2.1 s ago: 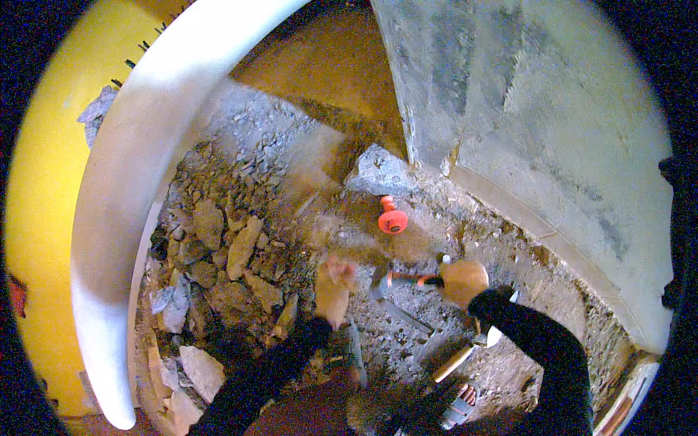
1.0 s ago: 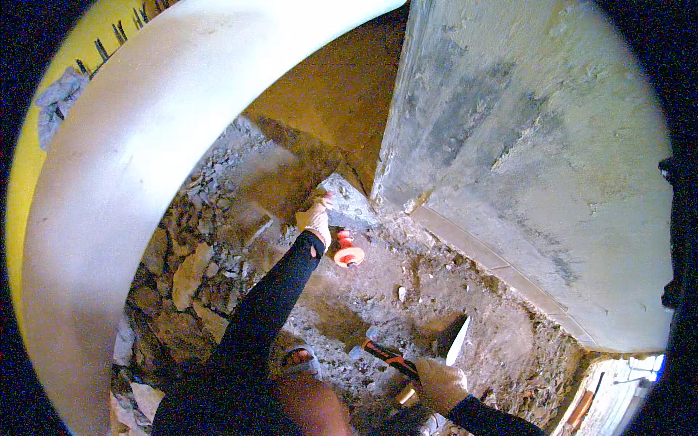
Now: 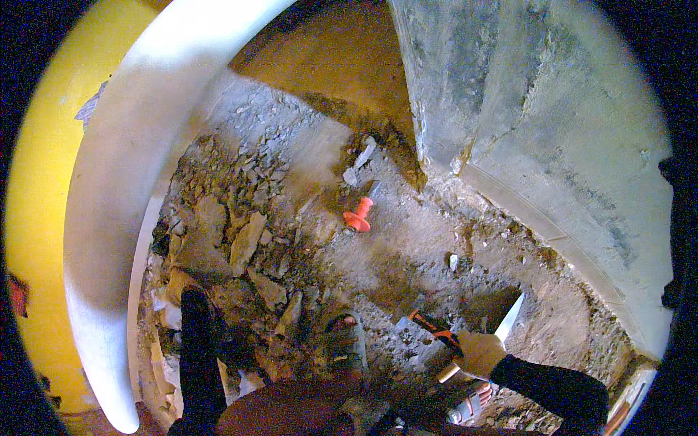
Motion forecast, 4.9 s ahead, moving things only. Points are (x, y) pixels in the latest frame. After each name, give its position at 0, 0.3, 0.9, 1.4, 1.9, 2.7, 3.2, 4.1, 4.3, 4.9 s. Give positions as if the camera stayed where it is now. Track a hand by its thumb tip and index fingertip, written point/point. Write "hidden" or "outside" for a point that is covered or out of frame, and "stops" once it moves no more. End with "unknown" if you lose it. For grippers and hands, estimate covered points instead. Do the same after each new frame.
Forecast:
club hammer with orange and black handle: (428, 325) (428, 323) (428, 324) (428, 324) (426, 325) (452, 330) (500, 262) (531, 274) (533, 280) (413, 319)
chisel with orange hand guard: (361, 213) (361, 213) (375, 184) (319, 158) (378, 166) (420, 299) (421, 301) (444, 286) (450, 266) (437, 257)
flat broken concrete slab: (263, 232) (207, 260) stops
left hand: (213, 259)/(195, 243) (309, 223)/(285, 199) (391, 189)/(380, 194) (333, 160)/(336, 163) (385, 177)/(374, 179) (398, 303)/(397, 287) (387, 297)/(385, 296) (418, 284)/(426, 281) (436, 266)/(432, 264) (432, 251)/(423, 247)
right hand: (455, 359)/(465, 344) (457, 359)/(467, 345) (455, 362)/(463, 349) (455, 363)/(463, 348) (451, 362)/(461, 348) (471, 372)/(482, 360) (492, 324)/(509, 311) (506, 310)/(506, 320) (521, 312)/(519, 322) (419, 346)/(429, 341)

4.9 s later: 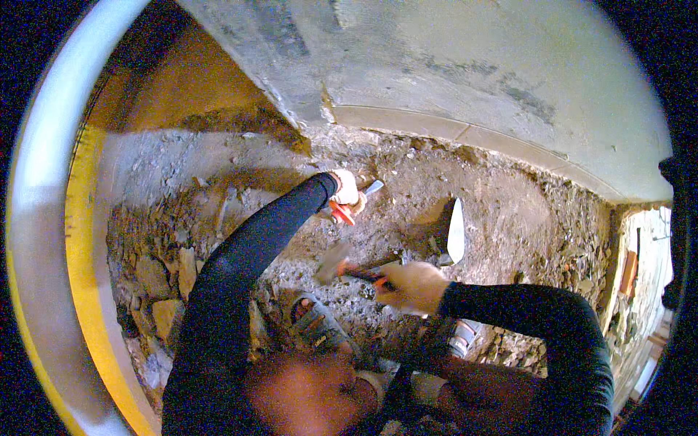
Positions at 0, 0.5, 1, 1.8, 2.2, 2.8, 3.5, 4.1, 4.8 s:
club hammer with orange and black handle: (360, 274) (315, 272) (328, 262) (352, 248) (355, 249) (330, 275) (418, 295) (417, 300) (416, 305)
chisel with orange hand guard: (350, 206) (348, 202) (349, 202) (354, 201) (354, 199) (354, 203) (409, 203) (384, 200) (386, 194)
left hand: (352, 204)/(343, 205) (345, 199)/(335, 195) (351, 198)/(341, 195) (358, 196)/(347, 193) (359, 193)/(347, 191) (364, 198)/(349, 195) (416, 197)/(415, 208) (399, 207)/(392, 210) (394, 188)/(392, 201)
right hand: (379, 296)/(387, 286) (340, 287)/(351, 279) (349, 287)/(362, 274) (361, 270)/(378, 261) (369, 268)/(385, 265) (358, 294)/(369, 278) (425, 317)/(435, 318) (425, 320)/(439, 321) (430, 320)/(441, 307)

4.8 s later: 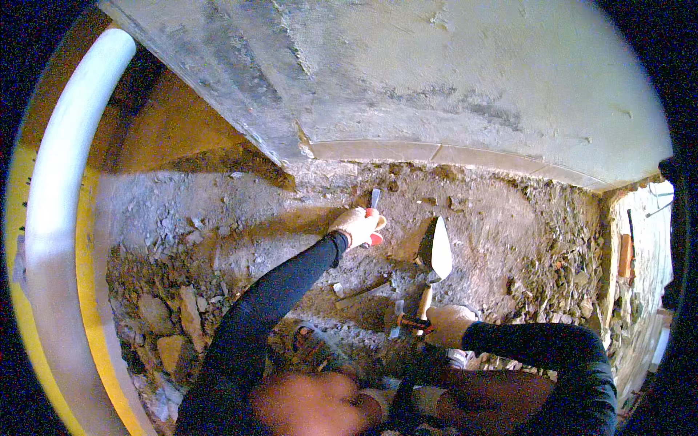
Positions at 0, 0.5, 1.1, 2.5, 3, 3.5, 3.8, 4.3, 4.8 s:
club hammer with orange and black handle: (411, 323) (411, 317) (411, 316) (397, 258) (395, 269) (392, 277) (389, 279) (392, 255) (387, 271)
chisel with orange hand guard: (372, 220) (371, 224) (390, 214) (365, 225) stops
left hand: (378, 214)/(378, 226) (375, 215)/(376, 228) (400, 203)/(402, 218) (369, 209)/(369, 223) (365, 207)/(369, 226) (367, 211)/(366, 230) (365, 212)/(367, 228) stops
right hand: (426, 335)/(436, 322) (429, 323)/(430, 301) (427, 325)/(430, 309) (415, 261)/(421, 247) (421, 257)/(423, 251) (418, 262)/(421, 254) (420, 271)/(419, 264) (414, 256)/(417, 248) (411, 260)/(415, 254)

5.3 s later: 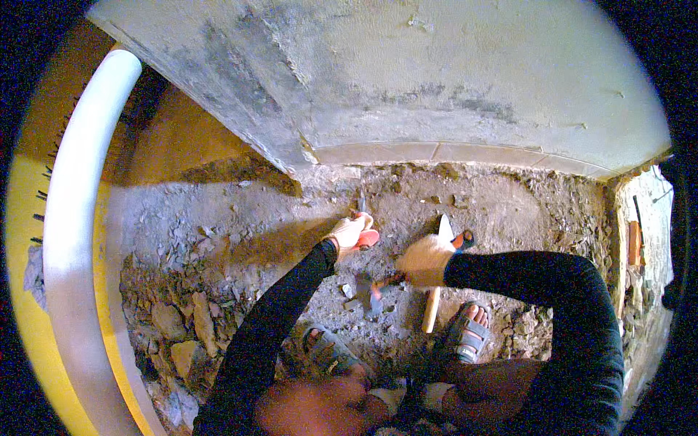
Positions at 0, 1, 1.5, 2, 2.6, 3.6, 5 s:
club hammer with orange and black handle: (389, 281) (413, 291) (411, 291) (411, 290) (410, 292) (414, 289) (438, 217)
chisel with orange hand guard: (364, 230) (364, 218) (392, 245) (414, 216) (407, 204) (374, 252) (353, 170)
left hand: (367, 217)/(369, 231) (381, 226)/(370, 228) (398, 242)/(395, 251) (417, 202)/(415, 215) (402, 186)/(406, 196) (372, 249)/(377, 239) (361, 173)/(346, 161)
right hand: (419, 277)/(423, 273) (436, 289)/(442, 285) (433, 294)/(437, 285) (429, 300)/(436, 291) (428, 302)/(433, 293) (432, 301)/(436, 287) (428, 241)/(431, 226)

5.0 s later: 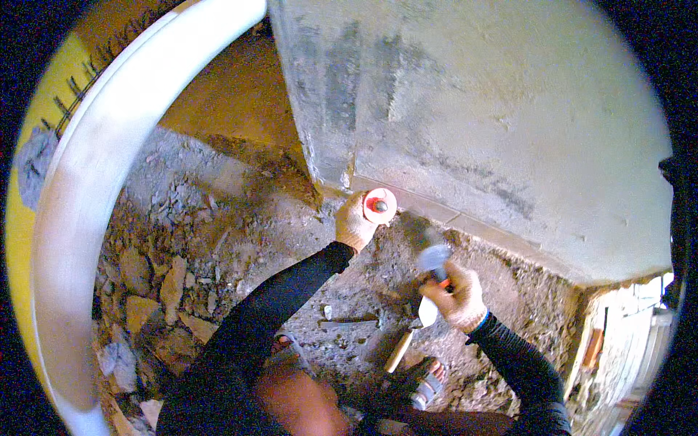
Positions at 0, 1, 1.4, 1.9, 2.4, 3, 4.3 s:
club hammer with orange and black handle: (441, 275) (432, 226) (536, 257) (576, 245) (562, 225) (530, 210) (397, 336)
chisel with orange hand guard: (376, 206) (390, 201) (385, 199) (386, 200) (385, 202) (384, 201) (349, 191)
left hand: (383, 212)/(373, 196) (393, 203)/(384, 192) (389, 204)/(380, 190) (388, 203)/(380, 191) (392, 207)/(381, 192) (388, 206)/(379, 193) (362, 203)/(360, 194)
right hand: (425, 292)/(431, 280) (410, 244)/(417, 248) (467, 217)/(470, 226) (503, 217)/(506, 209) (498, 221)/(502, 217) (474, 213)/(481, 216) (401, 362)/(409, 364)

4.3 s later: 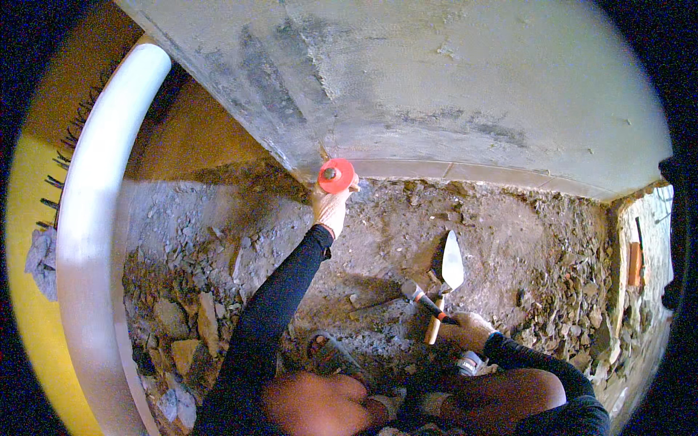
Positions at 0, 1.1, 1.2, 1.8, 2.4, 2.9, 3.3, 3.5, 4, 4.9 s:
club hammer with orange and black handle: (430, 305) (422, 191) (440, 177) (544, 152) (581, 155) (503, 142) (420, 195) (486, 154) (441, 194) (603, 189)
chisel with orange hand guard: (336, 178) (372, 176) stops
left hand: (352, 185)/(348, 178) (386, 181)/(372, 165) (383, 180)/(370, 166) (380, 180)/(370, 169) (380, 179)/(368, 170) (378, 176)/(368, 167) (384, 179)/(372, 168) (383, 179)/(370, 169) stops
right hand: (439, 331)/(450, 331) (426, 228)/(438, 223) (436, 218)/(447, 215) (464, 183)/(475, 182) (474, 175)/(484, 172) (457, 187)/(467, 185) (425, 229)/(436, 226) (451, 199)/(460, 199) (435, 237)/(445, 236) (483, 168)/(489, 164)

